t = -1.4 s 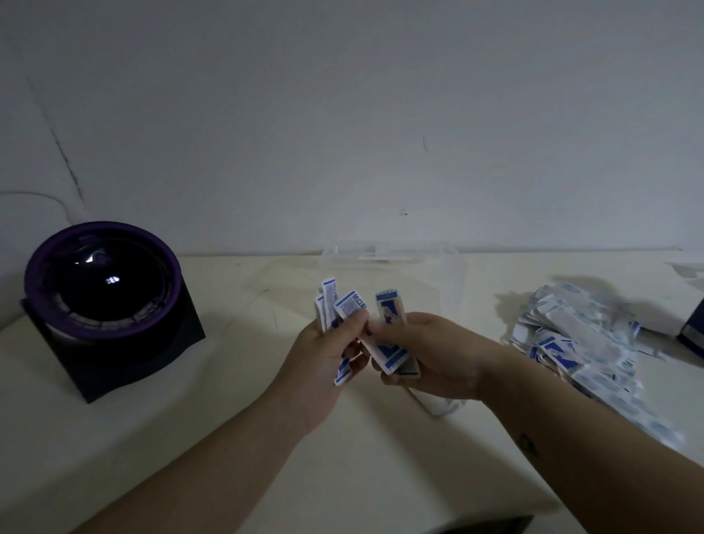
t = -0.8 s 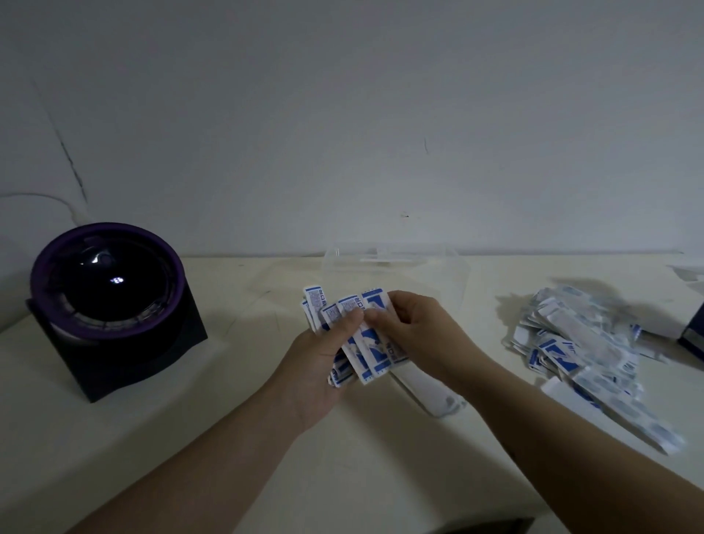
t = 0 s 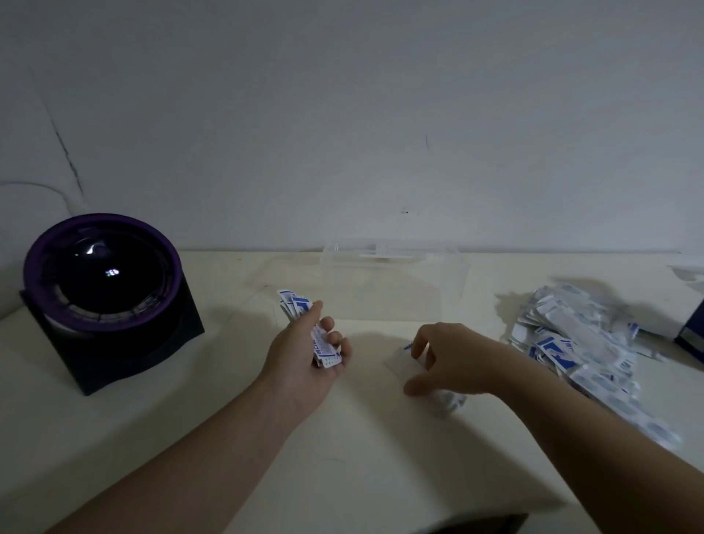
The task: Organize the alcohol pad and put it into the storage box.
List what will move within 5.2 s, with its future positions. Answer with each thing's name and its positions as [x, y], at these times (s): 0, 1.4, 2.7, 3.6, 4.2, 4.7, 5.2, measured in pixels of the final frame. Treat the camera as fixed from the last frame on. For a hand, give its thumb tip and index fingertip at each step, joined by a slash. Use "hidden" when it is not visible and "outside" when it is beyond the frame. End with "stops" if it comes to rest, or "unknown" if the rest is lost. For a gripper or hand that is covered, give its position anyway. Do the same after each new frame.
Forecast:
stack of blue-and-white packets: [311, 329] [331, 335] [350, 326] [340, 329] [342, 345] [375, 344] [407, 349]
few white-backed packets: [420, 378] [425, 374] [408, 322] hidden hidden hidden hidden
blue-and-white packet: hidden hidden [433, 380] [433, 380] [413, 338] [398, 324] hidden
left hand: [327, 303]/[324, 309] [350, 318]/[359, 308] [390, 311]/[380, 328] [364, 326]/[372, 313] [362, 311]/[370, 319] [399, 338]/[401, 319] [423, 383]/[384, 285]
right hand: [400, 387]/[408, 353] [409, 383]/[424, 346] [392, 329]/[381, 342] [412, 366]/[426, 320] [398, 343]/[405, 344] [388, 333]/[385, 298] [375, 363]/[372, 294]

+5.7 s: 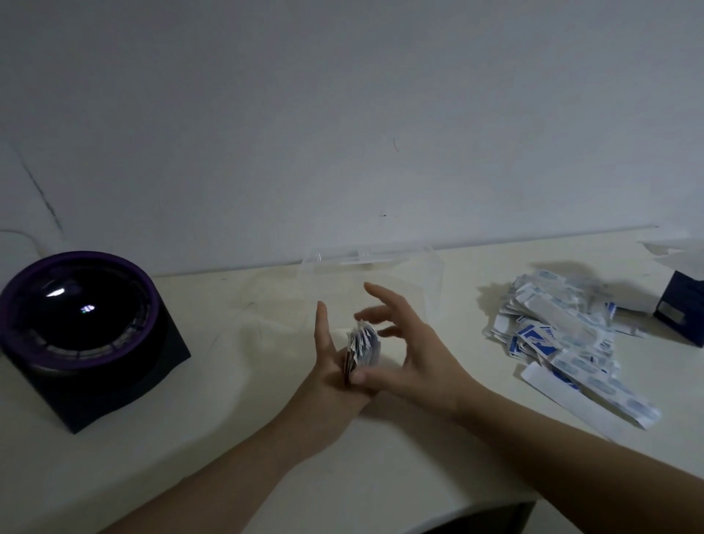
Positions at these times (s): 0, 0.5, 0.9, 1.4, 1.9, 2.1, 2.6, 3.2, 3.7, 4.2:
stack of blue-and-white packets: [362, 351] [379, 362] [381, 366] [375, 361] [346, 361] [349, 365] [338, 355] [356, 372] [365, 364] [361, 329]
blue-and-white packet: hidden hidden hidden [371, 362] [406, 326] [372, 362] [347, 355] hidden hidden hidden
left hand: [372, 383]/[326, 301] [387, 388]/[327, 303] [394, 392]/[336, 301] [394, 381]/[394, 329] [378, 368]/[386, 344] [380, 338]/[394, 349] [360, 333]/[380, 330] [387, 364]/[404, 360] [396, 384]/[414, 370] [387, 365]/[393, 353]
right hand: [347, 379]/[360, 284] [374, 367]/[364, 338] [378, 373]/[364, 346] [365, 325]/[365, 341] [417, 289]/[412, 303] [372, 320]/[389, 332] [392, 277]/[389, 280] [341, 438]/[322, 308] [353, 422]/[336, 351] [373, 327]/[351, 291]

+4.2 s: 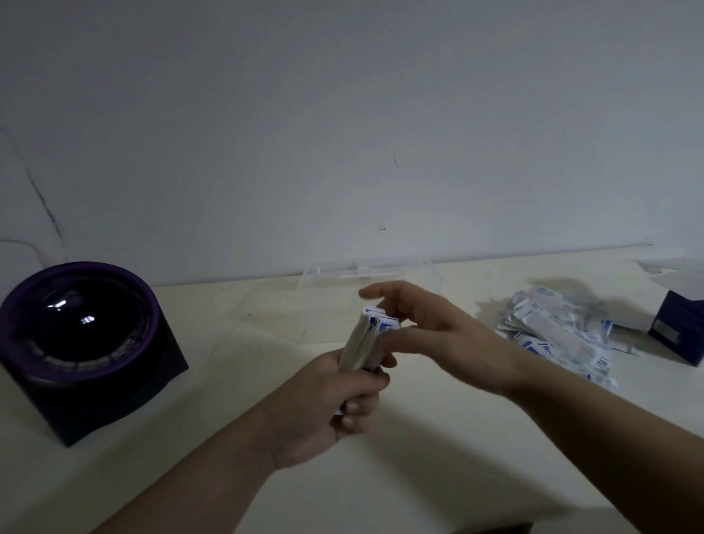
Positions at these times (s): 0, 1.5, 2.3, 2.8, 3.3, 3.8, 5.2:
stack of blue-and-white packets: [365, 347] [358, 276] [327, 322] [323, 318] stops
left hand: [388, 380]/[394, 369] [298, 279]/[314, 271] [301, 278]/[313, 267] [300, 278]/[312, 269] [302, 267]/[307, 277] [427, 305]/[433, 295] [495, 352]/[482, 326]
right hand: [375, 343]/[353, 306] [353, 273]/[366, 274] [322, 313]/[331, 316] [328, 291]/[335, 292] [390, 301]/[378, 281] [570, 391]/[568, 372] [527, 325]/[530, 322]

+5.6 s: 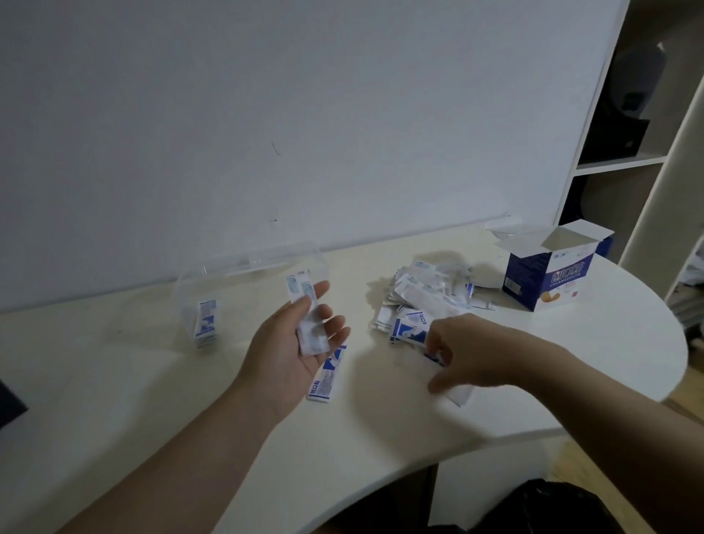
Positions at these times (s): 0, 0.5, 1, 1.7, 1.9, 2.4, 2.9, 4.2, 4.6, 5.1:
bunch of pale blue alcohol pad packets: [307, 314] [339, 372] [311, 351] [284, 343] [283, 343] [261, 335] [272, 340] [268, 349] [273, 356] [270, 355]
few white-backed packets: hidden hidden hidden [431, 256] [357, 299] [319, 326] [321, 316] [312, 375] stops
blue-and-white packet: hidden hidden hidden hidden hidden hidden hidden hidden [406, 350] [417, 312]
left hand: [313, 295]/[334, 284] [335, 315]/[373, 346] [330, 339]/[349, 322] [303, 324]/[314, 309] [311, 318]/[321, 307] [307, 323]/[291, 328] [287, 323]/[287, 315] [267, 309]/[273, 315] [277, 321]/[285, 313] [273, 319]/[288, 310]
right hand: [425, 386]/[433, 358] [352, 331]/[329, 329] [398, 296]/[397, 269] [431, 262]/[431, 263] [359, 309]/[357, 317] [312, 327]/[313, 336] [328, 320]/[327, 332] [308, 368]/[306, 351] [408, 360]/[415, 329] [417, 301]/[418, 304]

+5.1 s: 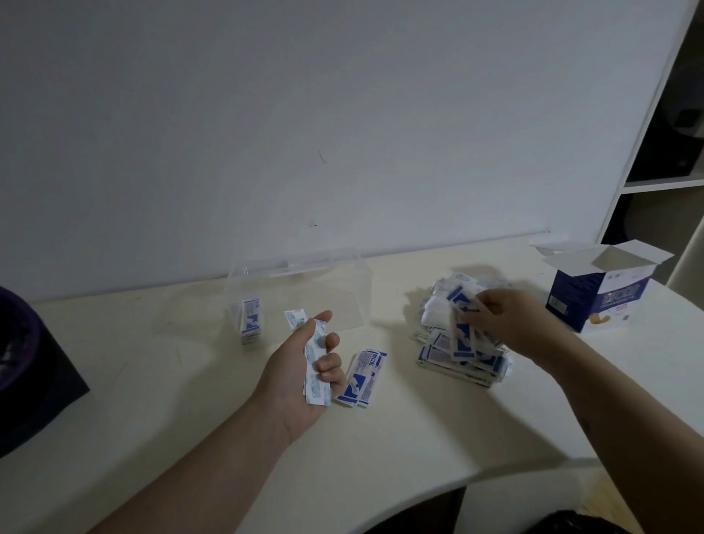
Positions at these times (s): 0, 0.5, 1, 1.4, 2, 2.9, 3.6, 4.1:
bunch of pale blue alcohol pad packets: [315, 357] [300, 351] [300, 357] [295, 352] [302, 337] [298, 324] [314, 332] [318, 327]
blue-and-white packet: [463, 325] [347, 381] [347, 381] [347, 381] [347, 381] [347, 381] hidden hidden
few blue-and-white packets: hidden [481, 357] [457, 347] [421, 327] [351, 355] [365, 390] stops
blue-and-white packet: hidden hidden hidden hidden hidden [442, 343] [346, 378] [346, 378]
left hand: [319, 322]/[333, 314] [309, 318]/[321, 310] [310, 326]/[321, 318] [306, 321]/[315, 313] [336, 344]/[334, 330] [323, 337]/[325, 318] [336, 342]/[330, 312] [338, 334]/[341, 311]
right hand: [461, 313]/[462, 317] [365, 338]/[375, 307] [456, 362]/[484, 354] [411, 342]/[422, 350] [362, 335]/[352, 362] [438, 352]/[459, 365] [432, 345]/[434, 325] [466, 339]/[480, 354]

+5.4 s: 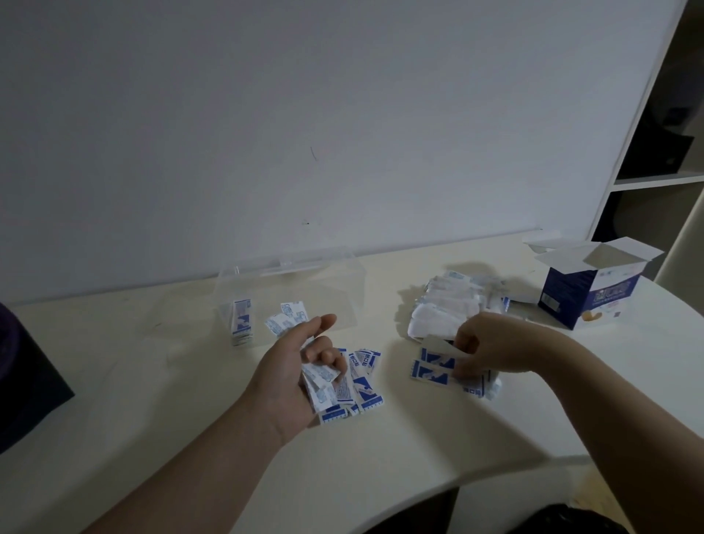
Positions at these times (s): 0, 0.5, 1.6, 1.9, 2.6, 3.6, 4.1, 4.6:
bunch of pale blue alcohol pad packets: [306, 352] [322, 356] [291, 335] [348, 320] [361, 319] [307, 326] [292, 331] [273, 333]
pair of blue-and-white packets: [449, 367] [382, 325] [325, 320] [316, 349] [321, 355] [323, 308] [324, 286] [358, 309]
left hand: [324, 317]/[338, 319] [355, 331]/[355, 332] [326, 315]/[321, 325] [326, 319]/[329, 301] [322, 337]/[321, 320] [264, 272]/[331, 287] [311, 302]/[330, 296] [294, 298]/[302, 290]
right hand: [452, 371]/[463, 362] [379, 335]/[384, 336] [387, 290]/[380, 295] [372, 297]/[370, 307] [346, 319]/[323, 317] [311, 309]/[300, 325] [316, 319]/[299, 309] [355, 317]/[348, 295]

